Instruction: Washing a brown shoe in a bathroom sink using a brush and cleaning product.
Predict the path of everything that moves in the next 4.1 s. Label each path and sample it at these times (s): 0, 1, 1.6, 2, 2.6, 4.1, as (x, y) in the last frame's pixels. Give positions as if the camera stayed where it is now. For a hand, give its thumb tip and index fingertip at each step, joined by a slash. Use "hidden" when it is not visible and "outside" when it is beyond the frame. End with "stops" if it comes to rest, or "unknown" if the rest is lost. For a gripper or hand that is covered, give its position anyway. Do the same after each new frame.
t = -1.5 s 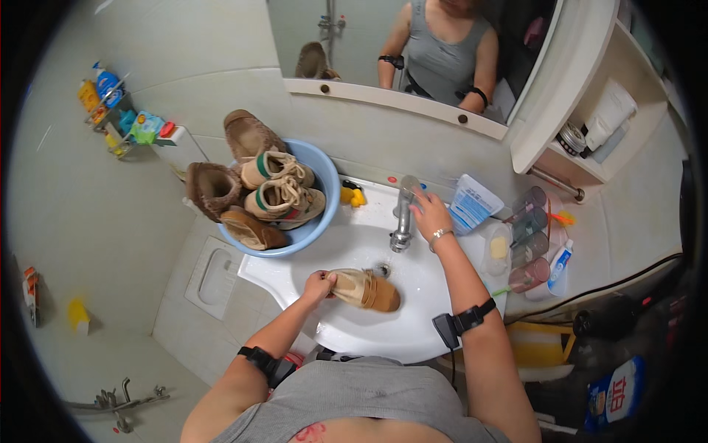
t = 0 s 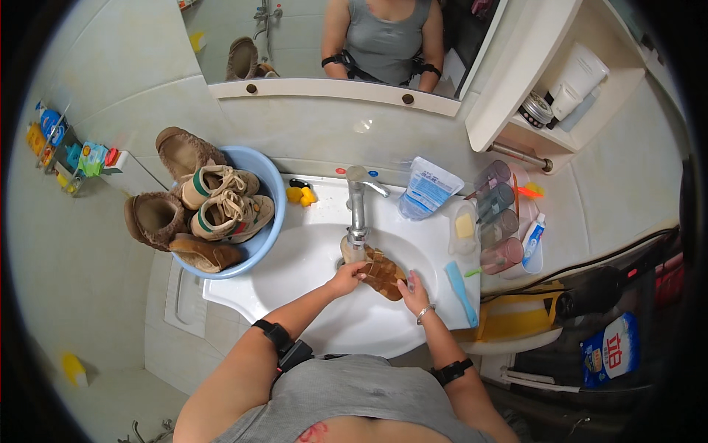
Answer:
brown suede shoe: (377, 269) (366, 276) (331, 275) (323, 281) (382, 274) (353, 277)
left hand: (364, 276)/(371, 270) (348, 257)/(359, 264) (304, 262)/(309, 264) (299, 282)/(307, 277) (359, 270)/(351, 267) (333, 304)/(335, 295)
right hand: (401, 283)/(413, 269) (372, 309)/(393, 279) (364, 280)/(361, 252) (355, 244)/(361, 249) (416, 259)/(412, 262) (407, 215)/(414, 210)

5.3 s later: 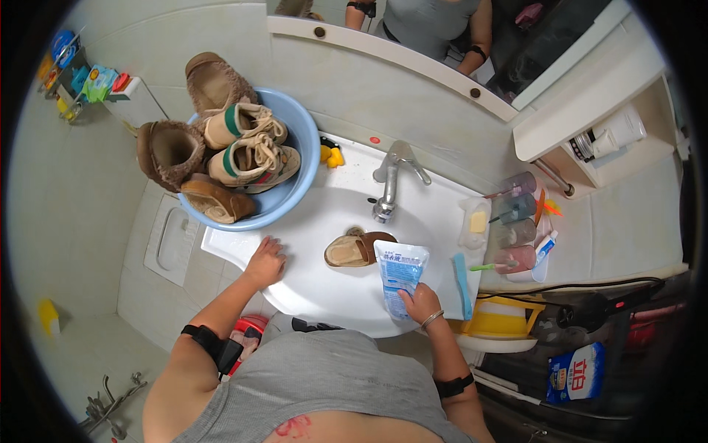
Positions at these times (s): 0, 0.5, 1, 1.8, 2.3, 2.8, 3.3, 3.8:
brown suede shoe: (358, 249) (358, 249) (358, 249) (358, 249) (368, 248) (371, 247) (361, 250) (345, 242)
light blue scrub brush: (462, 284) (462, 284) (462, 284) (462, 284) (462, 284) (462, 284) (449, 277) (366, 245)
blue and white detergent pouch: (400, 277) (372, 276) (392, 270) (417, 269) (451, 218) (456, 188) stops
left hand: (281, 266)/(283, 258) (283, 266)/(282, 264) (285, 266)/(286, 265) (289, 265)/(290, 263) (351, 249)/(351, 255) (366, 242)/(369, 245) (352, 238)/(361, 242) (342, 228)/(358, 235)
right hand: (401, 293)/(409, 291) (387, 289)/(393, 278) (403, 282)/(412, 277) (415, 283)/(419, 280) (440, 230)/(441, 230) (439, 212)/(449, 209) (434, 302)/(446, 283) (360, 271)/(366, 253)

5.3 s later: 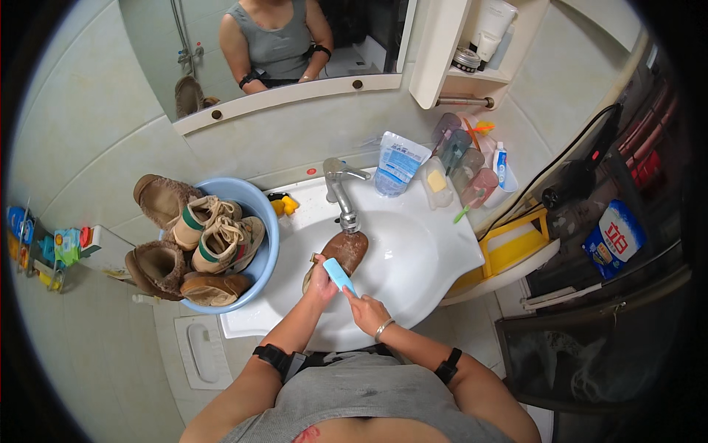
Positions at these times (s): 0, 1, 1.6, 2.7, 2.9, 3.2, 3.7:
brown suede shoe: (341, 256) (329, 280) (336, 277) (343, 262) (346, 266) (338, 256) (344, 268)
light blue scrub brush: (340, 277) (342, 276) (376, 255) (345, 265) (371, 249) (348, 256) (362, 252)
left hand: (320, 252)/(340, 251) (342, 291)/(347, 280) (346, 285)/(353, 277) (342, 275)/(342, 259) (347, 279)/(350, 261) (337, 274)/(341, 254) (337, 276)/(344, 260)
right hand: (356, 300)/(348, 281) (362, 296)/(355, 284) (385, 277)/(380, 263) (353, 293)/(348, 276) (372, 274)/(370, 259) (359, 285)/(357, 268) (367, 274)/(366, 259)

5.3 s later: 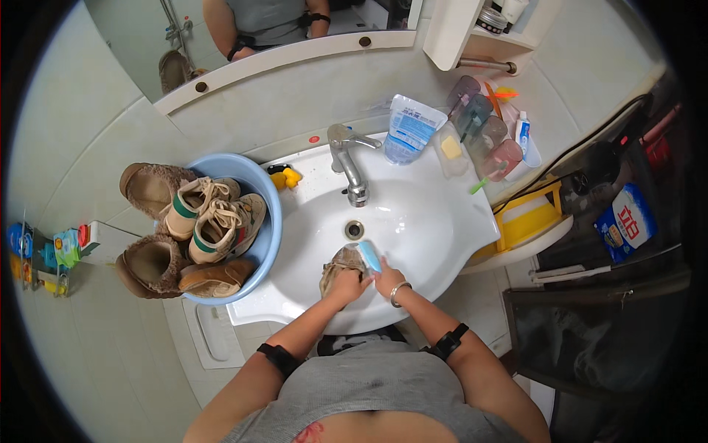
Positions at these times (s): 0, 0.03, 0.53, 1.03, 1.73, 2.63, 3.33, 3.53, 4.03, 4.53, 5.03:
light blue scrub brush: (370, 258) (371, 258) (346, 264) (351, 275) (360, 242) (349, 269) (345, 253) (349, 245) (355, 234) (364, 267) (358, 273)
left hand: (370, 277)/(355, 276) (369, 277)/(354, 274) (329, 257)/(339, 264) (336, 261)/(330, 275) (332, 263)/(329, 276) (328, 263)/(326, 278) (330, 261)/(328, 275) (333, 261)/(330, 275) (332, 258)/(330, 273) (352, 269)/(350, 264) (343, 263)/(352, 265)
right hand: (376, 271)/(376, 255) (378, 269)/(379, 253) (364, 279)/(357, 265) (371, 275)/(360, 269) (377, 248)/(370, 241) (368, 275)/(356, 269) (357, 258)/(355, 261) (362, 249)/(353, 246) (370, 239)/(364, 235) (376, 269)/(368, 265) (376, 276)/(367, 273)

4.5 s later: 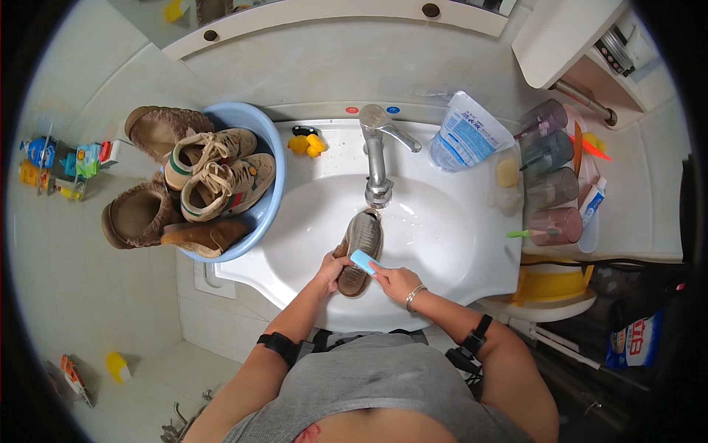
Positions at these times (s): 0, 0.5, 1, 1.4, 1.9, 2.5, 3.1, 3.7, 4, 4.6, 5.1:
brown suede shoe: (360, 251) (355, 242) (351, 247) (351, 250) (343, 234) (353, 238) (348, 240) (347, 236) (336, 237) (326, 240) (320, 241)
light blue scrub brush: (366, 264) (356, 270) (366, 231) (375, 225) (325, 260) (357, 238) (359, 238) (371, 240) (364, 243) (348, 251) (347, 224)
left hand: (354, 261)/(356, 253) (348, 251)/(357, 254) (339, 253)/(351, 250) (341, 248)/(357, 248) (308, 233)/(325, 235) (328, 240)/(340, 237) (323, 235)/(335, 234) (335, 215)/(333, 221) (323, 216)/(323, 223) (324, 248)/(332, 258) (296, 248)/(306, 255)
right hand: (377, 272)/(372, 263) (372, 282)/(365, 273) (382, 247)/(376, 239) (386, 236)/(382, 226) (339, 275)/(333, 260) (363, 250)/(360, 237) (369, 253)/(366, 242) (379, 258)/(374, 240) (376, 262)/(370, 246) (361, 266)/(354, 253) (360, 235)/(354, 225)

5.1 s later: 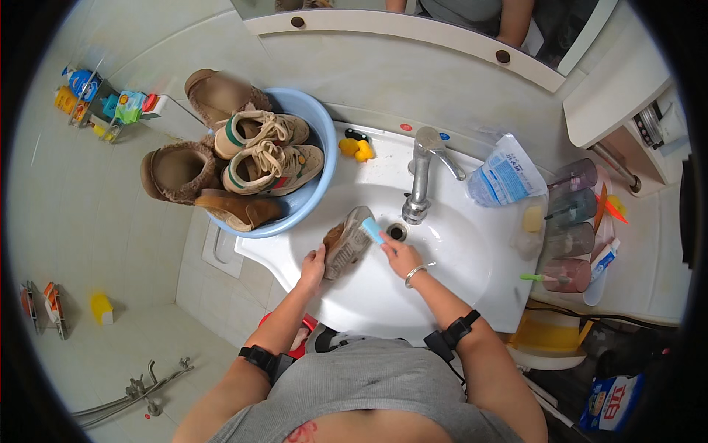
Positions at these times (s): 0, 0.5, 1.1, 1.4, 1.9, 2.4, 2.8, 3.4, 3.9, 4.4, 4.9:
brown suede shoe: (346, 243) (364, 249) (367, 248) (371, 252) (378, 253) (371, 245) (375, 247) (387, 257) (378, 261) (385, 267) (376, 265)
light blue scrub brush: (375, 233) (388, 231) (365, 258) (399, 239) (411, 261) (358, 236) (362, 251) (404, 241) (384, 251) (391, 253) (401, 254)
left hand: (321, 244)/(328, 252) (344, 250)/(354, 258) (337, 253)/(352, 259) (343, 255)/(332, 248) (383, 230)/(382, 217) (364, 256)/(364, 234) (364, 261)/(366, 243) (376, 260)/(379, 234) (368, 262)/(372, 242) (378, 274)/(382, 245) (365, 263)/(367, 251)
right hand: (385, 246)/(381, 236) (396, 243)/(394, 243) (378, 272)/(373, 266) (403, 252)/(403, 240) (413, 277)/(423, 256) (366, 261)/(367, 236) (374, 272)/(374, 248) (410, 261)/(412, 238) (393, 272)/(393, 248) (401, 270)/(399, 251) (404, 272)/(406, 253)

